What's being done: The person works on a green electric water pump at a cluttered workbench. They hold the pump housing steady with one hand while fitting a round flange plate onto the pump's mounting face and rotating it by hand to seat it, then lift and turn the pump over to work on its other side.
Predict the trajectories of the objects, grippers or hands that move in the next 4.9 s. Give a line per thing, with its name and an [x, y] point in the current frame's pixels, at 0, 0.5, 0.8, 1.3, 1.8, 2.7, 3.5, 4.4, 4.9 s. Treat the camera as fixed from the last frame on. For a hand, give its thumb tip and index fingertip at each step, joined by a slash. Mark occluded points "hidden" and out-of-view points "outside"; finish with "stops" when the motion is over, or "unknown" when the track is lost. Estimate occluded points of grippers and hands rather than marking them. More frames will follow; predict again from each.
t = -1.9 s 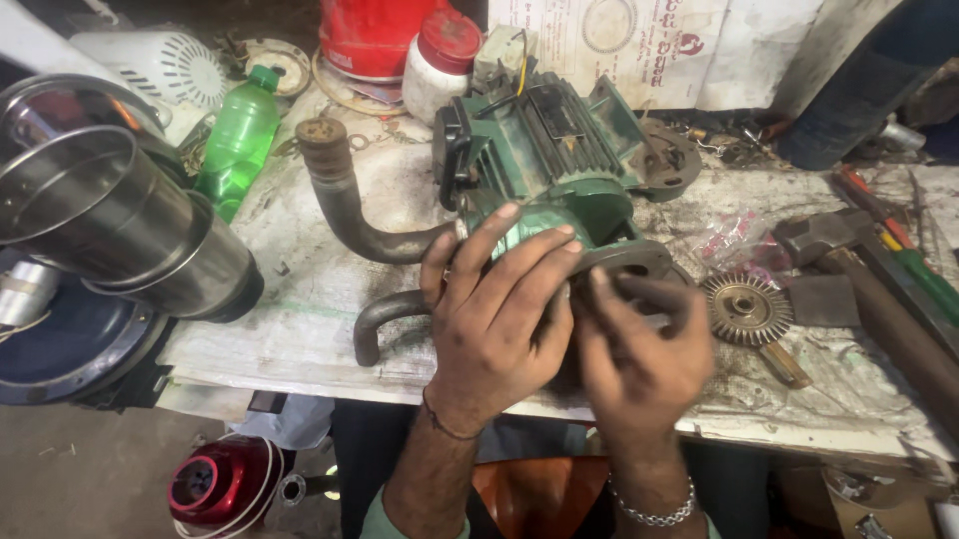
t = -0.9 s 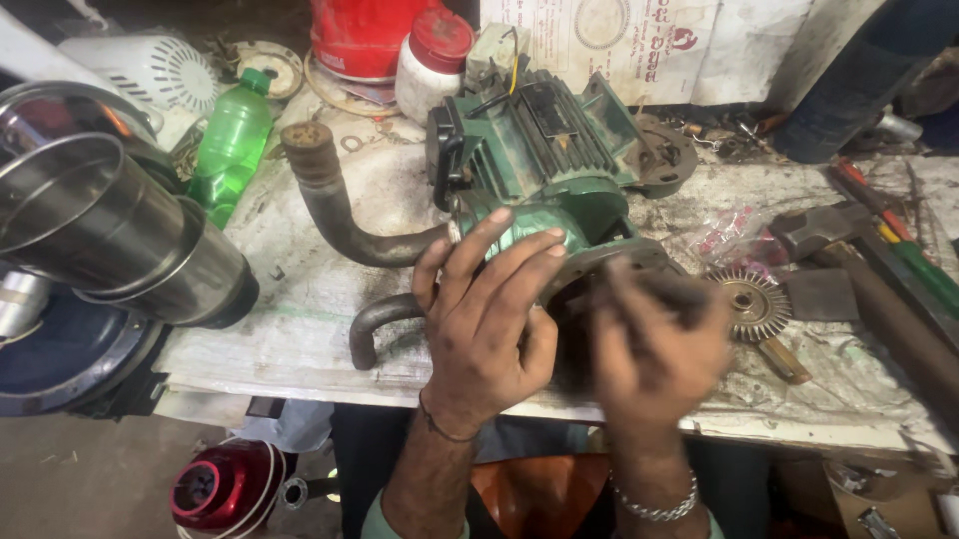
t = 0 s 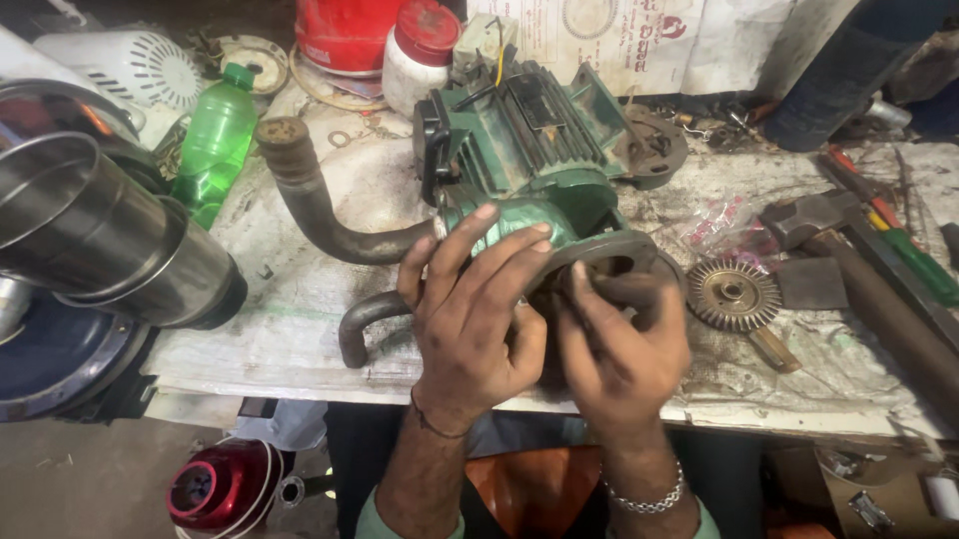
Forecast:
dark piece of sandpaper: [623, 290] [639, 282] [691, 282] [686, 280] [652, 276] [624, 285] [605, 298] [599, 295] [586, 305]
left hand: [514, 297]/[537, 246] [511, 301]/[537, 247] [511, 303]/[537, 249] [511, 301]/[532, 246] [511, 304]/[532, 249] [511, 302]/[531, 247] [506, 312]/[527, 249] [500, 309]/[507, 252] [504, 308]/[511, 251]
right hand: [570, 305]/[579, 273] [580, 295]/[593, 260] [630, 268]/[651, 240] [619, 268]/[643, 236] [597, 286]/[618, 254] [565, 319]/[573, 275] [564, 335]/[552, 284] [548, 327]/[563, 279] [550, 331]/[553, 286]

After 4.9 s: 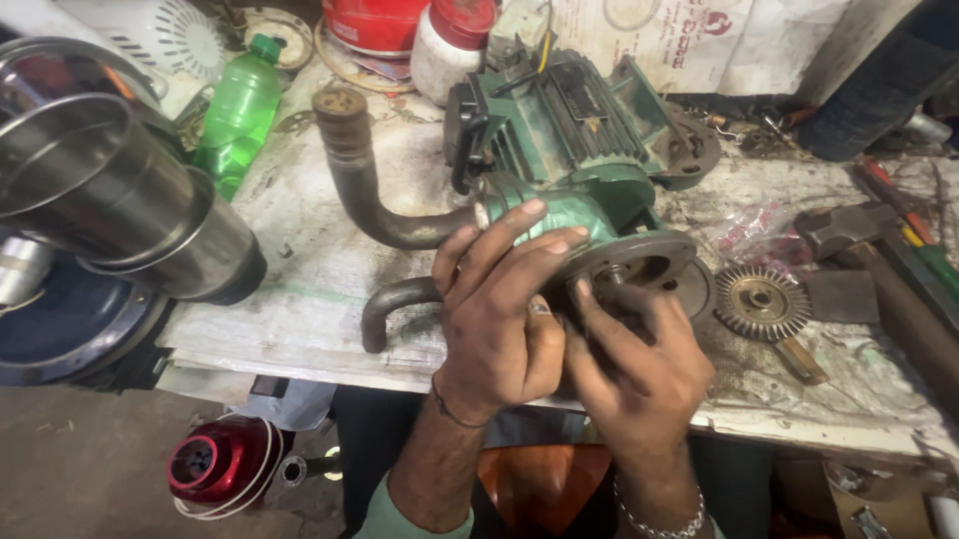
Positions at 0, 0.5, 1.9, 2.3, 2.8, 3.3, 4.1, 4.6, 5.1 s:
dark piece of sandpaper: [617, 304] [681, 290] [627, 299] [661, 293] [634, 303] [627, 304] [624, 300] [612, 301] [631, 294]
right hand: [577, 328]/[585, 283] [624, 303]/[656, 267] [586, 320]/[594, 275] [594, 318]/[601, 274] [574, 324]/[581, 283] [576, 318]/[585, 281] [580, 316]/[588, 280] [573, 322]/[577, 284] [586, 310]/[595, 275]

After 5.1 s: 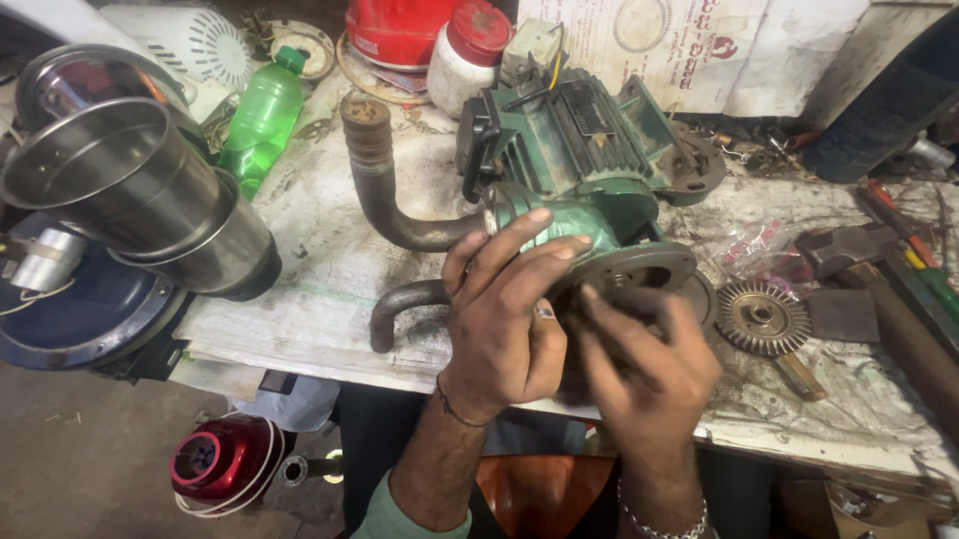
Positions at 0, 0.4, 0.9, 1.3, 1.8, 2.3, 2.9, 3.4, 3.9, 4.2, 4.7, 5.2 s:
dark piece of sandpaper: [632, 304] [635, 298] [663, 306] [674, 294] [617, 307] [620, 308] [647, 294] [650, 298] [648, 296] [642, 299] [623, 307] [619, 307]
right hand: [588, 318]/[598, 284] [591, 320]/[603, 284] [622, 327]/[641, 290] [608, 304]/[618, 277] [588, 327]/[586, 293] [583, 324]/[584, 291] [589, 319]/[593, 283] [594, 317]/[602, 284] [591, 321]/[597, 286] [588, 331]/[588, 293] [579, 336]/[581, 300] [589, 328]/[591, 294]

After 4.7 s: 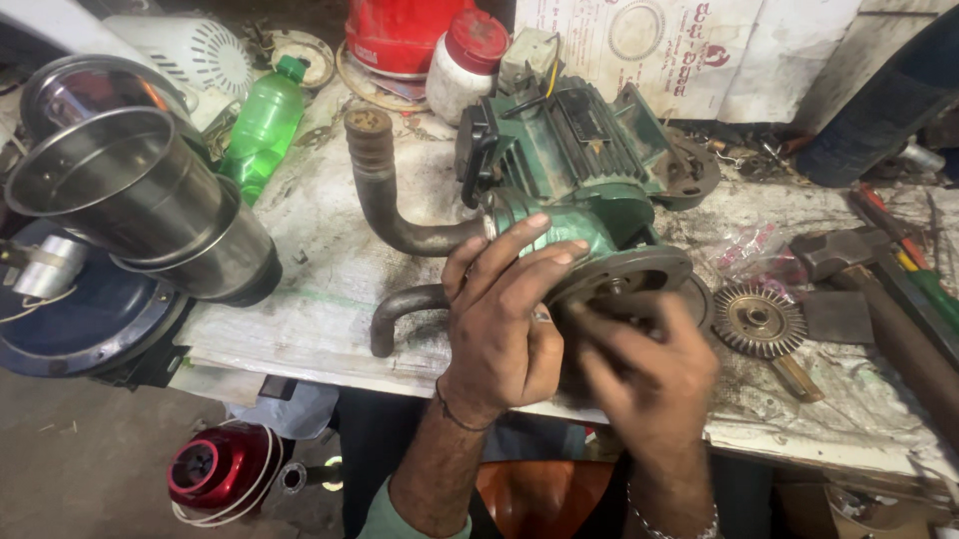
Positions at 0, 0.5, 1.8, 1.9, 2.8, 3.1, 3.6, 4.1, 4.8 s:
dark piece of sandpaper: [620, 310] [616, 310] [685, 298] [691, 294] [691, 286] [675, 287] [670, 285] [672, 282] [665, 286]
right hand: [577, 340]/[579, 304] [587, 331]/[589, 297] [628, 300]/[655, 271] [636, 295]/[664, 269] [647, 294]/[675, 258] [644, 298]/[660, 272] [657, 291]/[673, 269] [664, 286]/[678, 266] [651, 291]/[670, 272]

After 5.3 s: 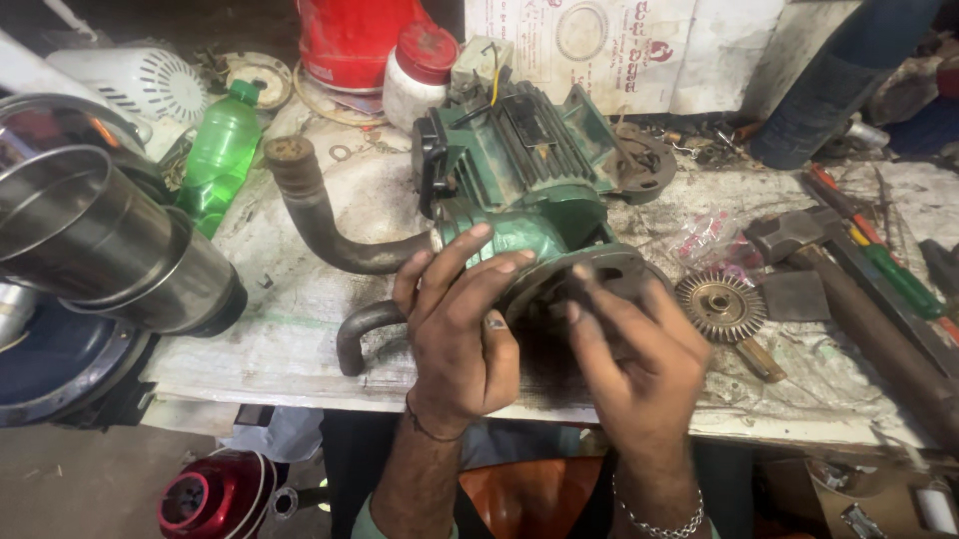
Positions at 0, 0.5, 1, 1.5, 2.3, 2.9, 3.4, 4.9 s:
dark piece of sandpaper: [596, 293] [632, 280] [632, 284] [633, 293] [635, 296] [631, 296] [636, 293] [641, 303]
right hand: [591, 301]/[603, 264] [610, 293]/[627, 269] [619, 296]/[636, 283] [619, 300]/[637, 284] [621, 304]/[634, 291] [618, 305]/[635, 291] [626, 301]/[641, 279] [629, 305]/[644, 295]

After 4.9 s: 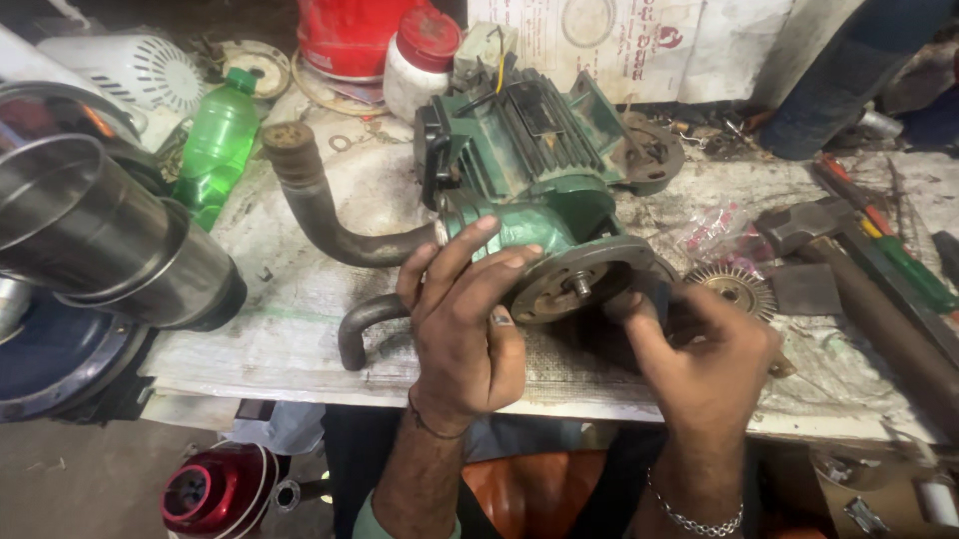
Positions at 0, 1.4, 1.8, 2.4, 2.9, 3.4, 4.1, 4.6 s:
dark piece of sandpaper: [649, 296] [587, 311] [563, 319] [580, 311] stops
right hand: [636, 299]/[652, 288] [549, 345]/[544, 300] [545, 346]/[541, 307] [551, 335]/[554, 304] [554, 336]/[558, 304] [561, 331]/[566, 302] [557, 336]/[559, 302] [554, 338]/[555, 309]

